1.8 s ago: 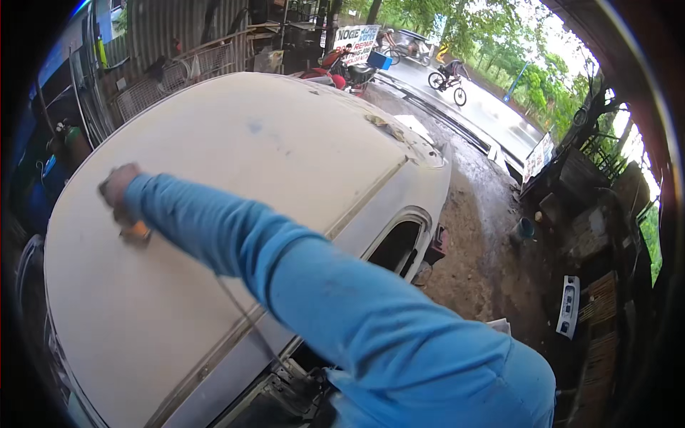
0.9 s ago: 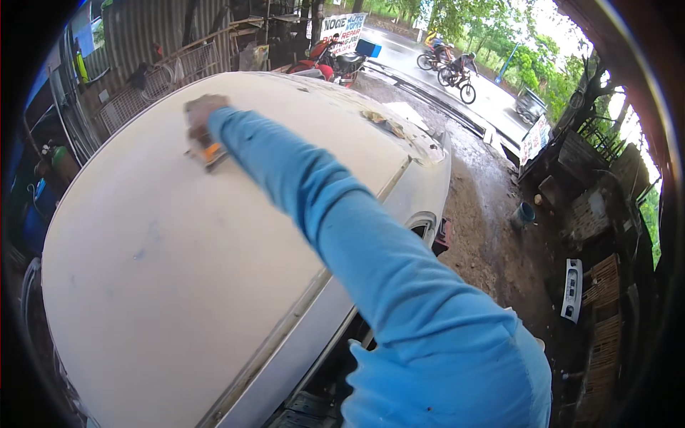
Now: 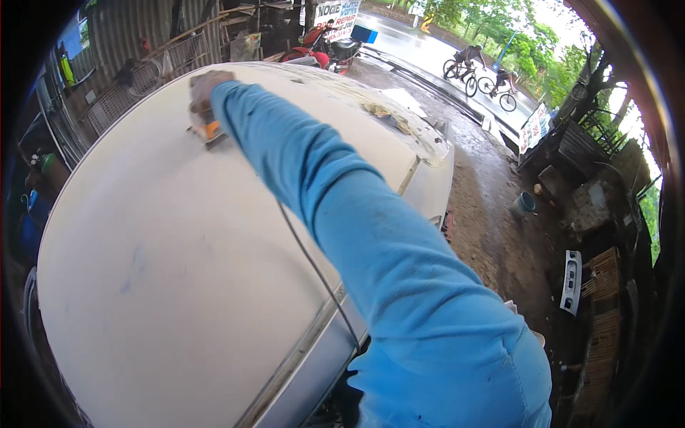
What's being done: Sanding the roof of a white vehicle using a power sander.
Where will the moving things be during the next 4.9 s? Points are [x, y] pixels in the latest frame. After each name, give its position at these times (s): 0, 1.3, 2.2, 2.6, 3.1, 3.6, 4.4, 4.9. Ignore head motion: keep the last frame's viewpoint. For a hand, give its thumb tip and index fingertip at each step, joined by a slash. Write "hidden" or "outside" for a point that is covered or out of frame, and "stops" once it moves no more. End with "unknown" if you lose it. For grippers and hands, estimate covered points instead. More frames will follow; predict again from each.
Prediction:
orange and grey corded power sander: [208, 125] [194, 113] [204, 67] [238, 43] [136, 140] [137, 105] [155, 83] [172, 122]
right hand: [192, 111]/[198, 90] [181, 103]/[170, 84] [183, 62]/[161, 48] [223, 31]/[214, 18] [118, 133]/[92, 116] [127, 104]/[106, 100] [154, 74]/[136, 73] [162, 107]/[129, 91]

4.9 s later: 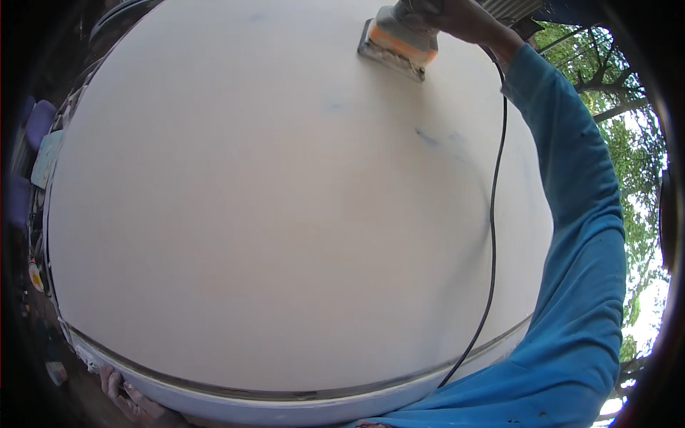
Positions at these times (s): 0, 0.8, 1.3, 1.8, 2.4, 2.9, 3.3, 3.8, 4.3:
orange and grey corded power sander: [398, 41] [428, 74] [449, 42] [444, 77] [419, 54] [423, 54] [423, 95] [454, 73] [384, 47]
right hand: [407, 24]/outside [450, 61]/[436, 17] [446, 21]/[457, 10] [457, 65]/[448, 20] [423, 41]/[418, 13] [421, 31]/[424, 10] [429, 79]/[428, 43] [457, 49]/[465, 44] [376, 20]/[392, 13]

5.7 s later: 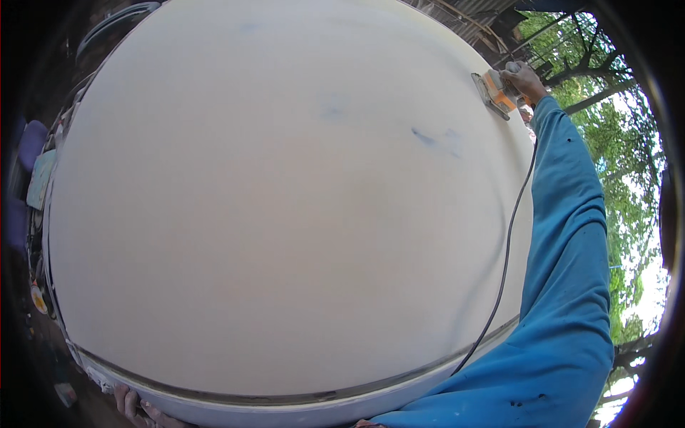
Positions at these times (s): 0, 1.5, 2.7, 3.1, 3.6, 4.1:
orange and grey corded power sander: [498, 92] [403, 63] [378, 95] [435, 88] [431, 108] [437, 206]
left hand: [142, 405]/[130, 390] [150, 354]/[136, 339] [138, 363]/[127, 350] [130, 364]/[122, 352] [121, 366]/[116, 354] [134, 386]/[124, 372]
right hand: [500, 71]/[508, 67] [412, 49]/[418, 34] [383, 85]/[378, 64] [440, 82]/[437, 58] [438, 95]/[435, 68] [444, 188]/[434, 141]

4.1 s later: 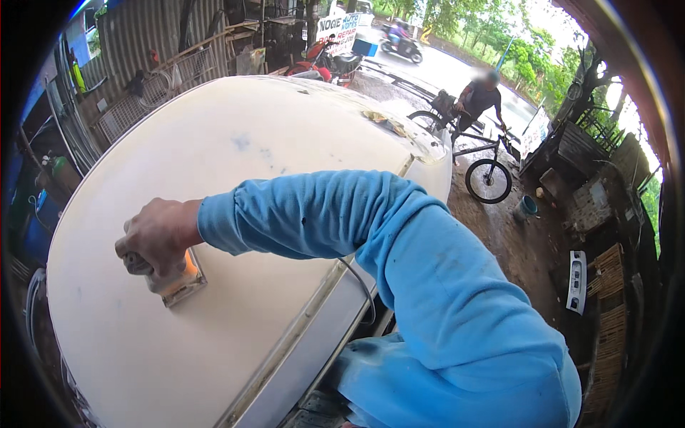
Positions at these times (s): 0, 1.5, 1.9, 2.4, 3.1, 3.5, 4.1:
orange and grey corded power sander: [173, 273] [159, 339] [172, 382] [257, 250] [177, 280] [182, 281] [152, 307]
left hand: outside outside [124, 365]/[106, 348] [247, 221]/[233, 195] [158, 261]/[141, 239] [161, 260]/[139, 238] [129, 285]/[114, 273]
right hand: [154, 270]/[136, 254] [130, 341]/[122, 322] [149, 383]/[128, 358] [350, 211]/[350, 201] [380, 196]/[383, 194] stops

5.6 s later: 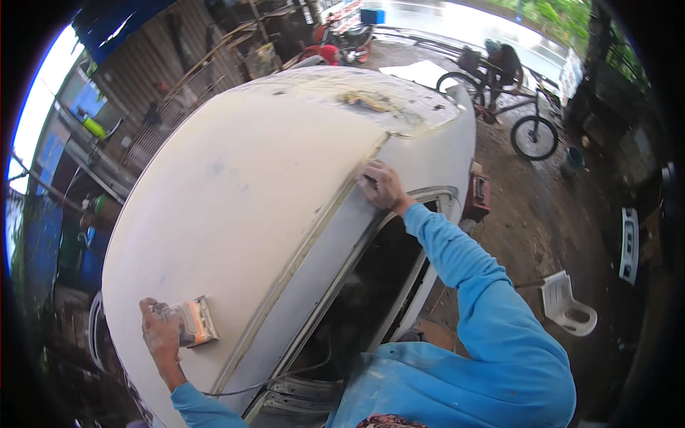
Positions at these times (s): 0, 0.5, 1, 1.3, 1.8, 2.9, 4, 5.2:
orange and grey corded power sander: [189, 323] [190, 356] [276, 241] [308, 219] [218, 309] [226, 318] [193, 401] [139, 271]
left hand: [171, 316]/[153, 304] [171, 348]/[152, 341] [269, 216]/[244, 202] [303, 193]/[278, 174] [203, 299]/[182, 286] [209, 306]/[185, 295] [176, 400]/[159, 398] [124, 264]/[118, 258]
right hand: [362, 179]/[362, 178] [368, 172]/[366, 172] [366, 172]/[365, 173] [365, 175]/[363, 176] [365, 175]/[364, 176] [370, 168]/[368, 167] [294, 241]/[281, 234] [233, 281]/[219, 259]

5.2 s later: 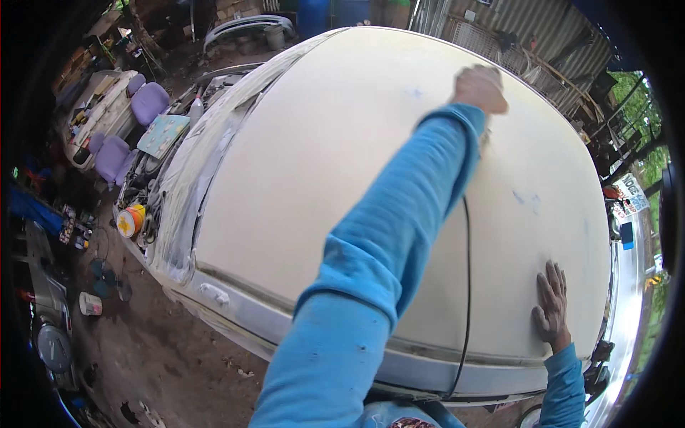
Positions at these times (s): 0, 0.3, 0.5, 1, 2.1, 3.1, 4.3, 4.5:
orange and grey corded power sander: [484, 126] [354, 75] [323, 77] [401, 90] [498, 133] [548, 229] [548, 275] [544, 297]
left hand: [496, 105]/[487, 86] [381, 46]/[369, 33] [339, 43]/[327, 34] [428, 67]/[419, 55] [523, 120]/[513, 91] [570, 216]/[575, 189] [563, 263]/[577, 239] [558, 284]/[571, 258]
right hand: [535, 307]/[540, 273] [536, 313]/[540, 279] [536, 313]/[540, 279] [528, 291]/[539, 253] [527, 283]/[546, 246] [563, 347]/[578, 335] [562, 349]/[559, 353] [565, 350]/[561, 353]

